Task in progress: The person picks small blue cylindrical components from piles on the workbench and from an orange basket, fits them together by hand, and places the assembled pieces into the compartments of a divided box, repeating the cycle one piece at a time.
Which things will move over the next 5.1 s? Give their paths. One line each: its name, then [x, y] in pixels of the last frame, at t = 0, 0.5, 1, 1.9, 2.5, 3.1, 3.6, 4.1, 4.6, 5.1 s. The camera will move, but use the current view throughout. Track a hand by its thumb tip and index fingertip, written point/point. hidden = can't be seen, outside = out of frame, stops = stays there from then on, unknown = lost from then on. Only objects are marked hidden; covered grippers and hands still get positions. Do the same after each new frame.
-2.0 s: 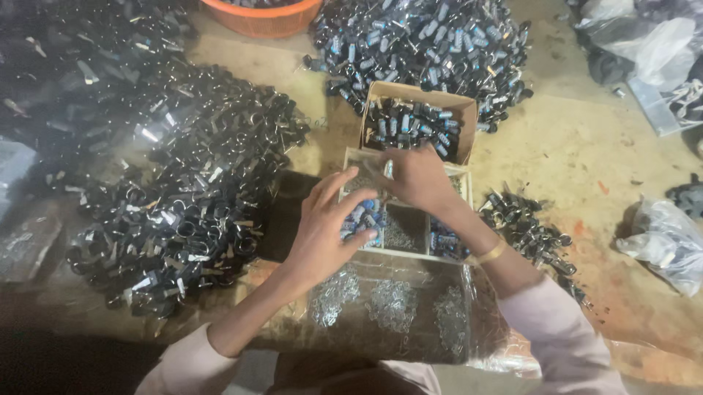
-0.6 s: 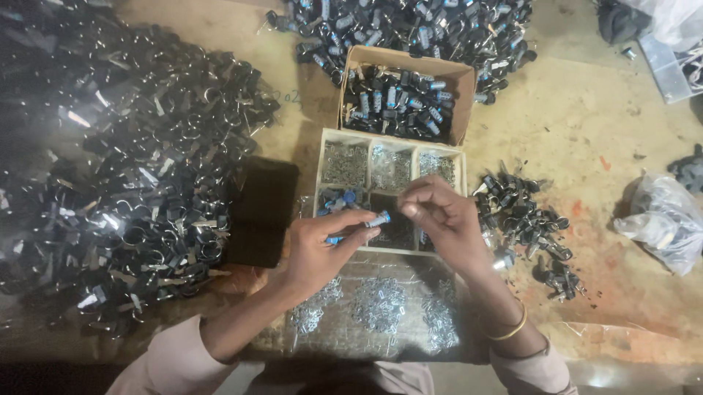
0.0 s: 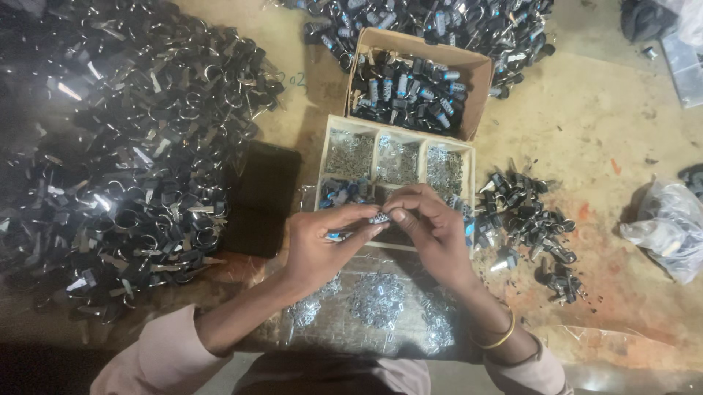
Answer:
right hand: [395, 216]/[388, 211] [392, 218]/[384, 211] [387, 228]/[381, 212] [409, 204]/[409, 196] [392, 220]/[386, 210] [399, 209]/[398, 204] [404, 214]/[403, 204] [391, 227]/[390, 212] [398, 212]/[400, 208] [402, 209]/[406, 201]

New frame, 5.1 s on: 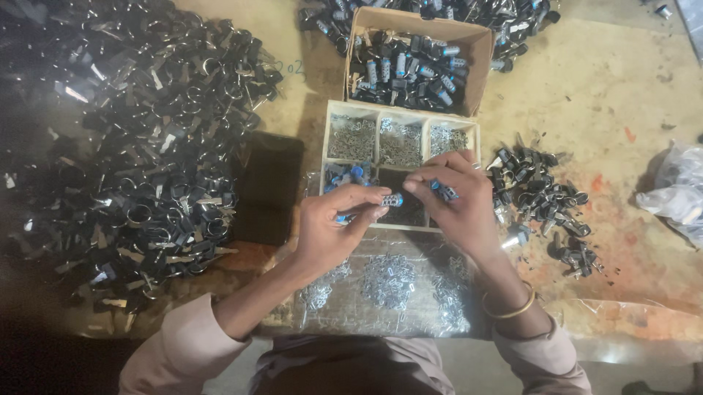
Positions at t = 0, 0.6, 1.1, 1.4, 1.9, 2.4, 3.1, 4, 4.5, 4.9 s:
right hand: [408, 189]/[411, 181] [399, 201]/[389, 192] [410, 190]/[401, 175] [409, 190]/[408, 185] [410, 193]/[408, 184] [405, 202]/[399, 194] [402, 204]/[401, 192] [406, 210]/[397, 195] [407, 200]/[404, 189] [531, 136]/[541, 112]

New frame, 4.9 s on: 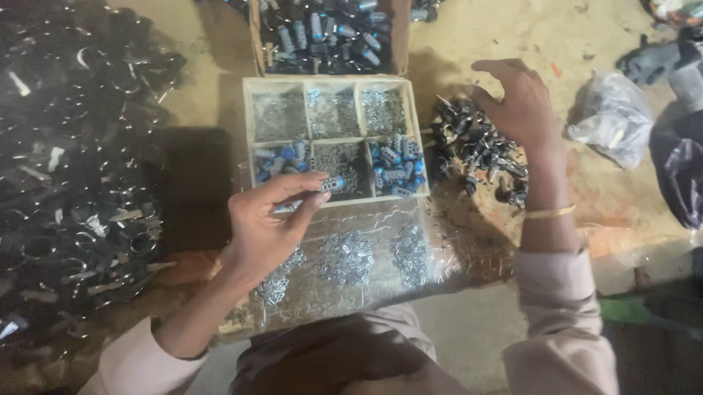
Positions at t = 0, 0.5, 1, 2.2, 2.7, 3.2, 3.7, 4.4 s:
blue and grey lock cylinder: [332, 183] [329, 181] [320, 197] [336, 319] [334, 311] [334, 314] [298, 313] [296, 314]
black-headed key: hidden hidden hidden [488, 203] [393, 216] [386, 209] stops
small heap of black keys: [479, 148] [469, 167] [459, 170] [454, 165] stops
left hand: [321, 196]/[320, 182] [319, 194]/[316, 180] [309, 210]/[305, 194] [330, 327]/[324, 314] [330, 322]/[323, 309] [330, 325]/[323, 311] [297, 330]/[286, 316] [295, 325]/[286, 310]
right hand: [463, 83]/[469, 56] [501, 162]/[519, 138] [520, 151]/[523, 130] [492, 199]/[493, 198] [395, 225]/[403, 211] [395, 216]/[396, 205] [315, 299]/[309, 263] [320, 313]/[315, 274]

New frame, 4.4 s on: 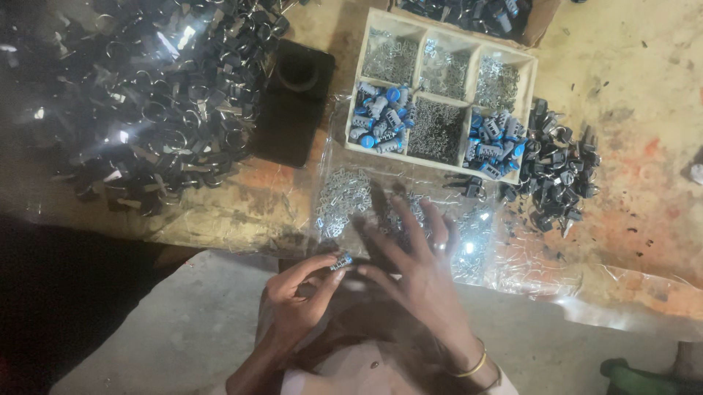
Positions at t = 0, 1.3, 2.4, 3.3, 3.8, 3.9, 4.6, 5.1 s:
blue and grey lock cylinder: [341, 262] [386, 279] [376, 268] [330, 258] [376, 268] [377, 269] [324, 256] [363, 261]
left hand: [337, 272]/[333, 255] [377, 289]/[379, 273] [370, 279]/[368, 262] [327, 273]/[319, 259] [370, 279]/[368, 261] [369, 281]/[368, 261] [322, 269]/[315, 254] [357, 276]/[354, 259]
right hand: [366, 269]/[373, 230] [410, 288]/[414, 270] [395, 279]/[409, 267] [371, 278]/[366, 263] [397, 276]/[397, 265] [391, 277]/[398, 265] [353, 273]/[351, 243] [405, 270]/[409, 263]

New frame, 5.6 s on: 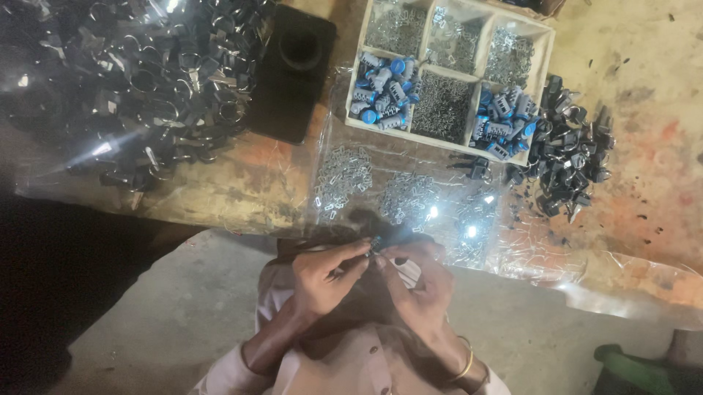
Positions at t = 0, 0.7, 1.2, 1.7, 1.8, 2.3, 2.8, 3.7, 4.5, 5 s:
blue and grey lock cylinder: [372, 247] [388, 258] [382, 255] [382, 252] [383, 252] [387, 257] [381, 257] [387, 252] [391, 269] [376, 261]
left hand: [364, 261]/[364, 243] [380, 271]/[380, 257] [375, 266]/[370, 250] [375, 266]/[374, 247] [374, 266]/[375, 246] [375, 269]/[378, 254] [374, 269]/[371, 252] [369, 270]/[377, 250] [382, 282]/[384, 270] [369, 266]/[374, 251]
right hand: [384, 261]/[390, 251] [400, 276]/[397, 264] [421, 273]/[443, 249] [407, 270]/[405, 259] [401, 269]/[399, 256] [398, 277]/[401, 267] [422, 275]/[446, 250] [394, 271]/[404, 242] [393, 286]/[401, 266] [477, 179]/[491, 157]

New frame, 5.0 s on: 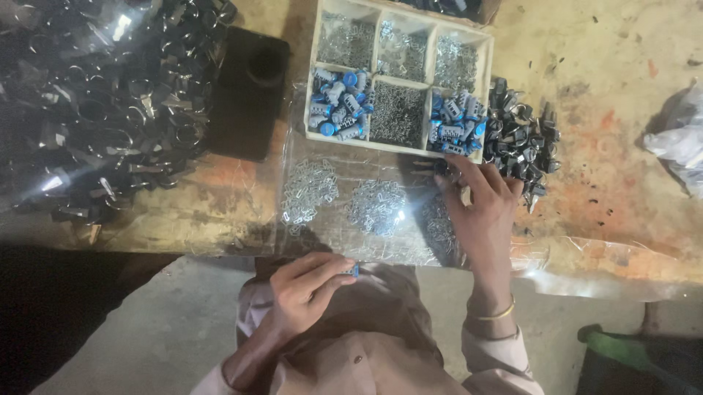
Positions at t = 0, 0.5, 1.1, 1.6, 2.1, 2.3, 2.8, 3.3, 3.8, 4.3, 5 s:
blue and grey lock cylinder: [350, 269] [354, 261] [343, 255] hidden hidden hidden hidden hidden hidden hidden hidden
black-headed key: [438, 167] [456, 200] [375, 257] hidden hidden hidden hidden hidden hidden hidden hidden
black-headed key: hidden hidden hidden hidden hidden hidden hidden [541, 181] [443, 185] [440, 168] hidden
left hand: [345, 274]/[347, 259] [345, 263]/[351, 250] [339, 258]/[344, 246] [367, 262]/[354, 237] [364, 253]/[354, 232] [363, 254]/[356, 233] [367, 251]/[370, 233] [429, 161]/[431, 142] [425, 158]/[443, 149] [394, 135]/[396, 117] [383, 130]/[386, 109]
right hand: [439, 180]/[449, 159] [448, 216]/[462, 202] [384, 267]/[386, 250] [447, 222]/[417, 200] outside outside [521, 182]/[528, 170] [541, 182]/[551, 186] [439, 196]/[452, 181] [433, 170]/[438, 160] [415, 115]/[419, 103]

